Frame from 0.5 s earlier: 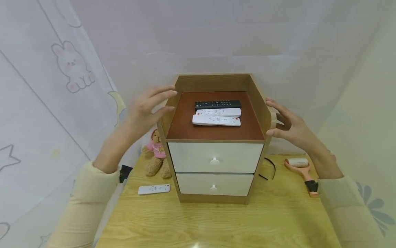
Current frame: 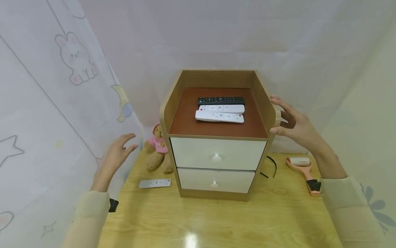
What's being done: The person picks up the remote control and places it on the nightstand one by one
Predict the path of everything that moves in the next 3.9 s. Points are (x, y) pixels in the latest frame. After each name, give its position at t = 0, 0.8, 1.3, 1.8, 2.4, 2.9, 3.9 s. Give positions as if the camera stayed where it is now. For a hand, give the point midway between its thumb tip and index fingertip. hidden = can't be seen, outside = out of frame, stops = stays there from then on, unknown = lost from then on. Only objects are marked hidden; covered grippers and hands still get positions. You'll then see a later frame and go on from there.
white remote control: (155, 183) (156, 184) (156, 184) (157, 183) (155, 182) (153, 172) (148, 143)
left hand: (131, 140) (146, 184) (146, 186) (145, 187) (142, 187) (140, 178) (135, 154)

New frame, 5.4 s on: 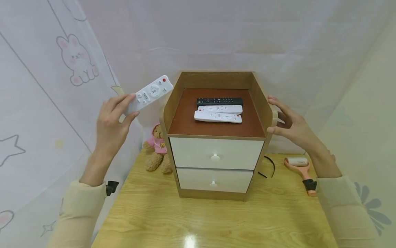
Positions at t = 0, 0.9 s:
white remote control: (148, 94) (183, 89)
left hand: (131, 104) (162, 96)

